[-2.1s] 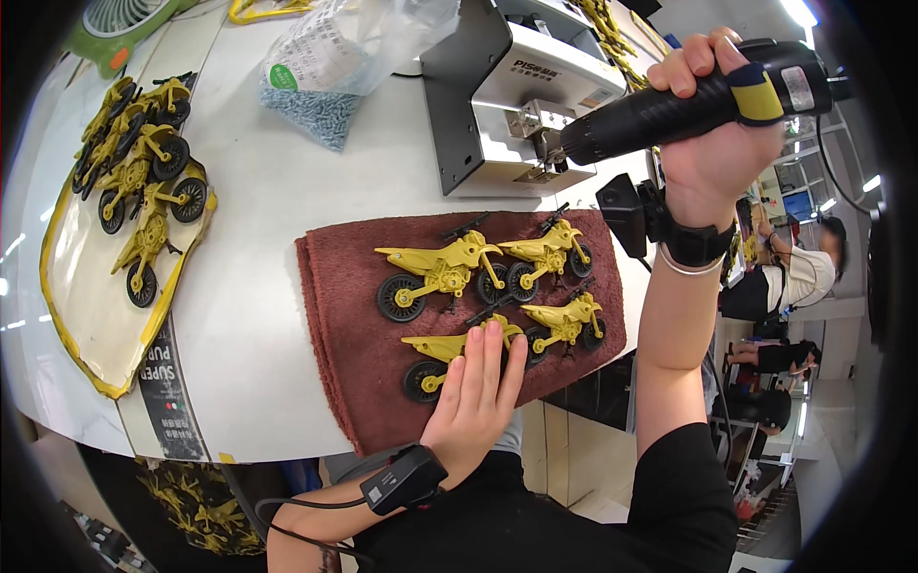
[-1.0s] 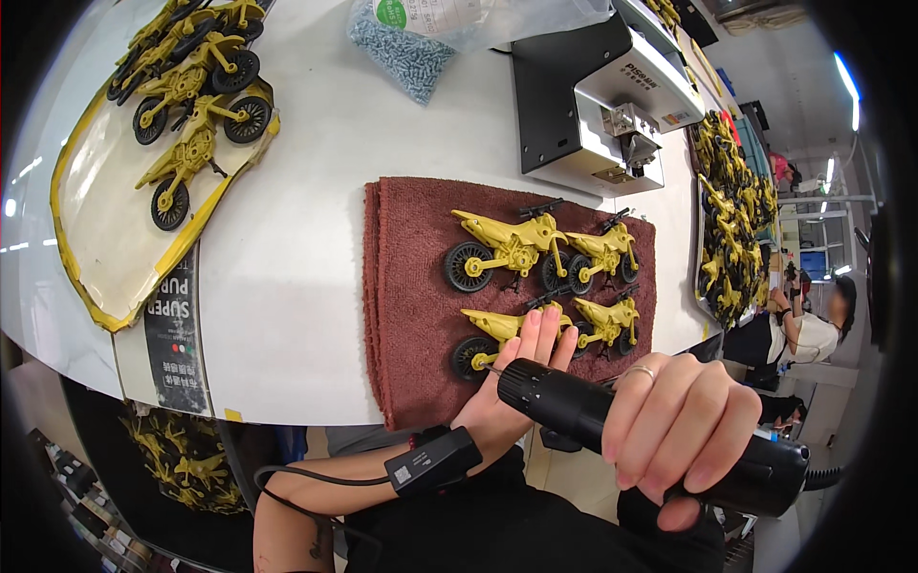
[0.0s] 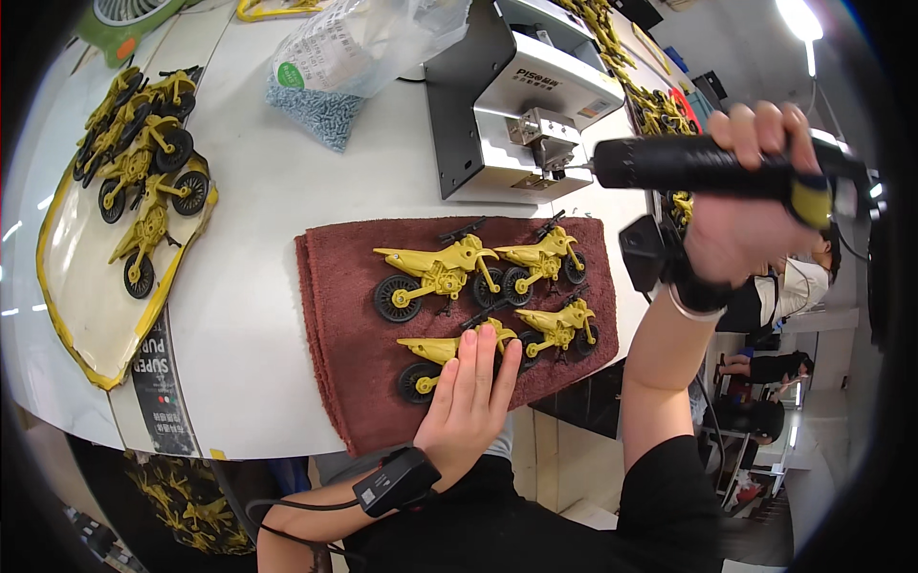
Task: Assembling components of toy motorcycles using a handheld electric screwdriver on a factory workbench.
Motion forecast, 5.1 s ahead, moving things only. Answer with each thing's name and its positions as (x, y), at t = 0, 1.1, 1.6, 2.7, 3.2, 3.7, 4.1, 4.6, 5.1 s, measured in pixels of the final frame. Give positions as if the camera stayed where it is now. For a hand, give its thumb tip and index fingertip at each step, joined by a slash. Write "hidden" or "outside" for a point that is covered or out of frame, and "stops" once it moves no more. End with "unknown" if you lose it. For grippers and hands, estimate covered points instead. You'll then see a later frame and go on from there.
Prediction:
black electric screwdriver: (717, 166) (600, 336) (610, 327) (643, 325) (637, 321) (632, 323) (638, 315) (634, 308) (634, 318)
yellow toy motorcycle: (453, 354) (453, 354) (453, 354) (442, 280) (569, 326) (576, 324) (362, 484) hidden hidden
yellow toy motorcycle: (442, 268) (442, 268) (442, 268) (442, 268) (548, 328) (561, 321) (387, 433) hidden hidden
yellow toy motorcycle: (542, 258) (542, 258) (542, 258) (542, 258) (542, 258) (551, 260) (313, 362) hidden hidden
yellow toy motorcycle: (558, 327) (558, 327) (558, 327) (558, 327) (558, 327) (583, 318) (428, 426) hidden hidden
left hand: (491, 385)/(507, 342) (492, 395)/(493, 358) (492, 397)/(491, 371) (400, 312)/(414, 226) (523, 352)/(528, 301) (534, 345)/(537, 297) (375, 499)/(342, 427) (129, 472)/(104, 465) (127, 141)/(134, 95)
right hand: (810, 156)/(795, 134) (612, 445)/(641, 325) (533, 438)/(575, 320) (685, 318)/(679, 309) (679, 315)/(672, 304) (679, 316)/(672, 309) (678, 310)/(672, 303) (677, 307)/(669, 298) (674, 315)/(668, 304)

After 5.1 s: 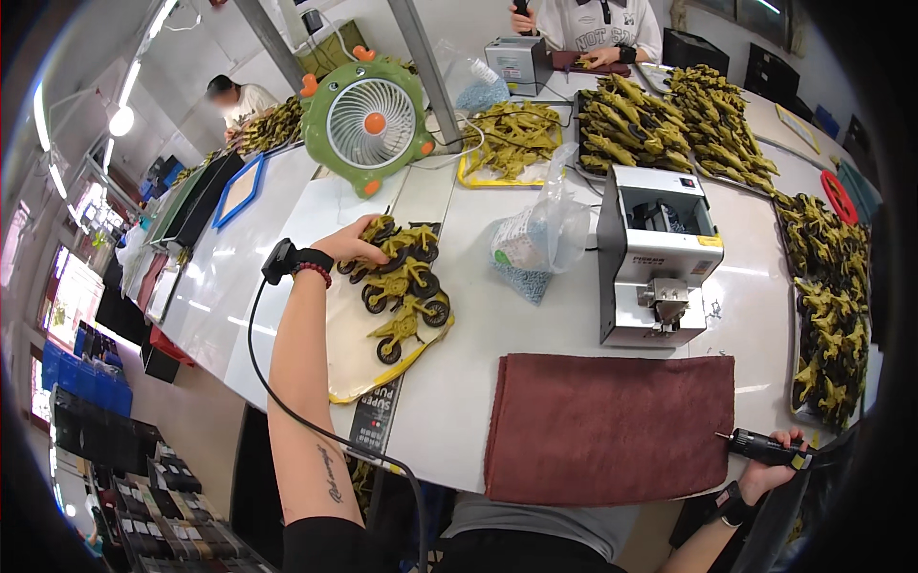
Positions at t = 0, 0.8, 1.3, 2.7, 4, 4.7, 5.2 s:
yellow toy motorcycle: (373, 241) (370, 253) (352, 249) (638, 389) (563, 392) (580, 382) (580, 382)
yellow toy motorcycle: hidden hidden (386, 246) (675, 409) (672, 391) stops
yellow toy motorcycle: hidden hidden hidden (622, 411) (619, 431) (596, 442) (587, 451)
yellow toy motorcycle: hidden hidden hidden (635, 424) (628, 401) (615, 406) (664, 451)
left hand: (386, 260)/(385, 224) (374, 280)/(373, 237) (365, 265)/(363, 233) (633, 441)/(649, 352) (609, 445)/(642, 393) (596, 434)/(633, 402) (649, 471)/(680, 455)

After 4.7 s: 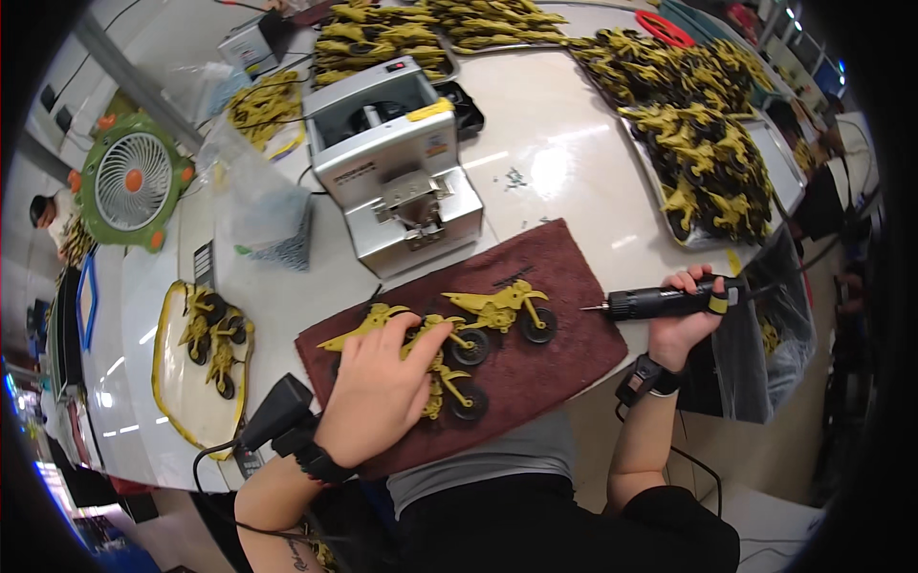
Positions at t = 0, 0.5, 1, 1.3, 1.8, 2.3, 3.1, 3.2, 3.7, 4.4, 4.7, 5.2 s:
black electric screwdriver: (671, 299) (669, 300) (692, 310) (737, 249) (426, 105) (414, 208) (314, 313) (312, 316) (320, 370) (441, 142) (420, 153) (337, 275)
yellow toy motorcycle: (367, 334) (367, 334) (370, 337) (389, 327) (381, 328) (375, 331) (357, 334) (355, 334) (354, 333) (357, 334) (354, 334) (343, 338)
yellow toy motorcycle: (432, 338) (526, 358) stops
left hand: (424, 378)/(443, 329) (517, 389)/(545, 358) (386, 360)/(371, 319) (396, 350)/(387, 316) (389, 353)/(373, 325) (391, 353)/(377, 325) (394, 353)/(379, 325) (394, 353)/(381, 325) (393, 354)/(386, 318) stops
right hand: (721, 281)/(708, 268) (723, 284)/(710, 271) (747, 294)/(739, 274) (828, 272)/(820, 174) (390, 79)/(387, 49) (391, 160)/(412, 107) (292, 347)/(330, 269) (288, 349)/(334, 277) (316, 429)/(322, 369) (442, 61)/(428, 45) (395, 81)/(398, 75) (318, 299)/(353, 233)

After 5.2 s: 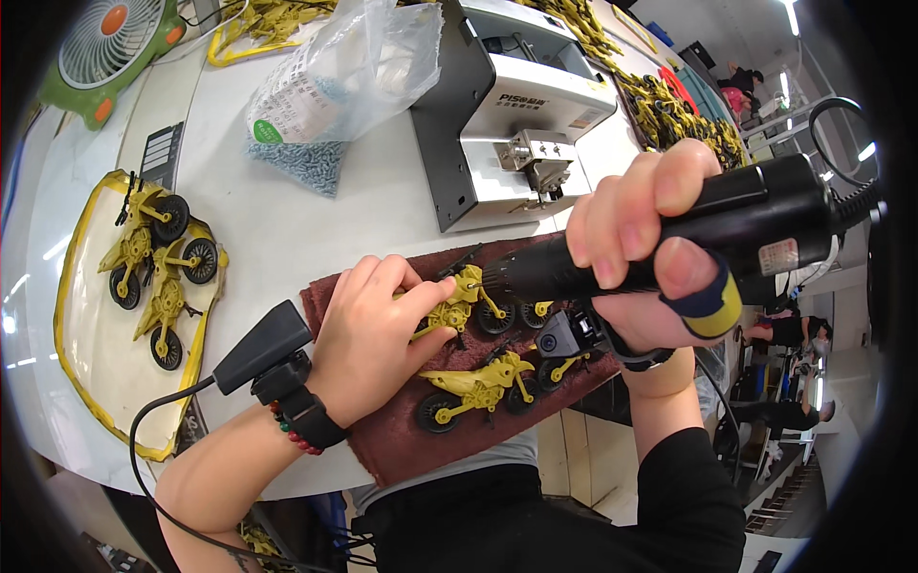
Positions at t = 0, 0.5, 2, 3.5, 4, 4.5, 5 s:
black electric screwdriver: (660, 232) (651, 243) (666, 314) (585, 366) (703, 300) (692, 146) (635, 220)
yellow toy motorcycle: (453, 304) (452, 304) (451, 302) (422, 297) stops
right hand: (674, 258)/(672, 193) (575, 284)/(604, 209) (660, 370)/(683, 300) (516, 468)/(562, 361) (821, 347)/(823, 284) (735, 106)/(719, 84) (570, 272)/(584, 150)

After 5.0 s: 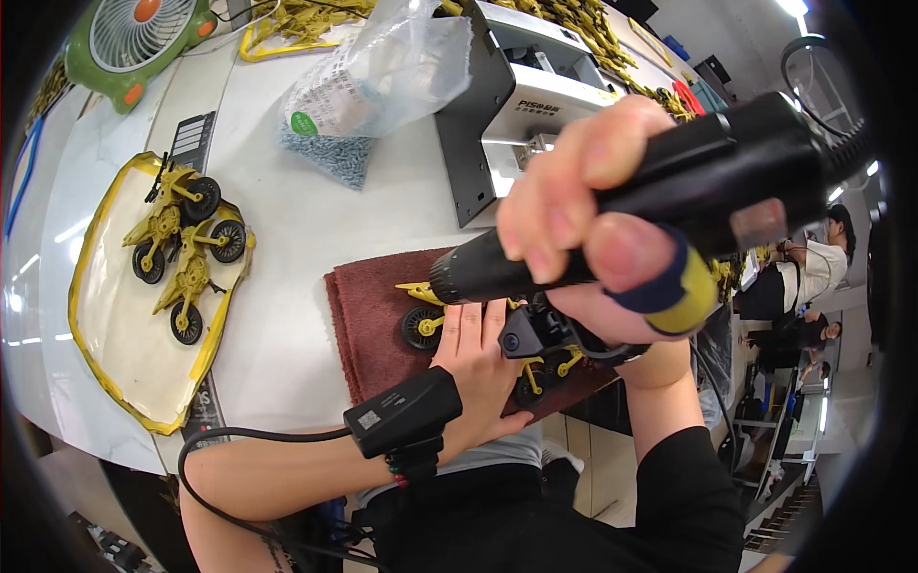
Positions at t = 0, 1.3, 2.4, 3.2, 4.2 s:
black electric screwdriver: (638, 201) (725, 157) (749, 208) (721, 275) (742, 229)
left hand: (523, 416)/(513, 330) (576, 387)/(572, 303) (555, 301)/(557, 269) stops
right hand: (585, 239)/(598, 146) (737, 125)/(725, 107) (768, 201)/(752, 168) (701, 288)/(707, 255) (757, 233)/(751, 197)

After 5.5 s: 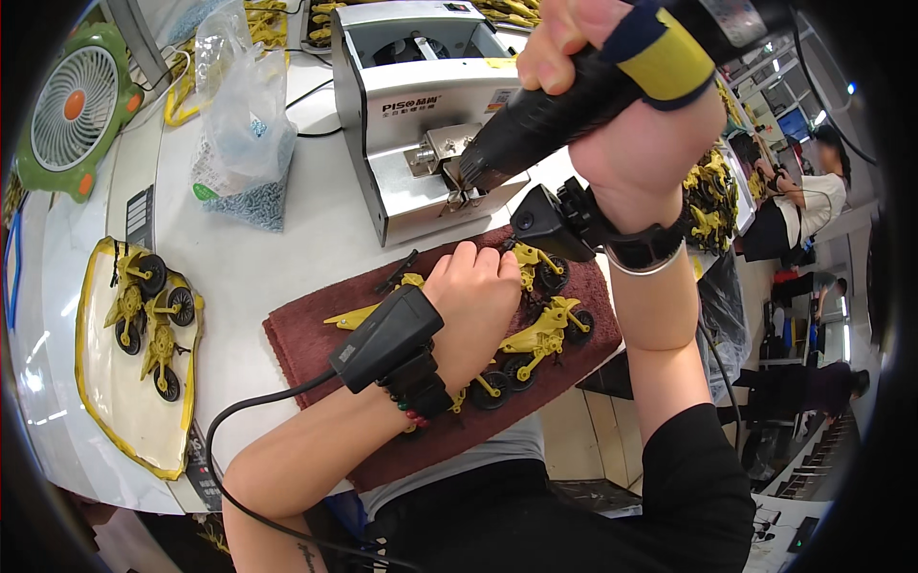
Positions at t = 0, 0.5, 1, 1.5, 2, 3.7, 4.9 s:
black electric screwdriver: (610, 79) (699, 219) (685, 230) (751, 194) (616, 91) (658, 145) (593, 200)
yellow toy motorcycle: (525, 265) (522, 260) (523, 261) (525, 259) (502, 276) stops
left hand: (503, 294)/(503, 262) (497, 295)/(498, 265) (498, 296)/(502, 264) (495, 301)/(501, 267) (576, 368)/(563, 278) (576, 377)/(567, 285) (576, 380)/(573, 292)
right hand: (603, 9)/outside (725, 218)/(723, 176) (685, 234)/(685, 196) (845, 204)/(834, 168) (591, 24)/(574, 0) (783, 136)/(751, 86) (552, 231)/(560, 174)

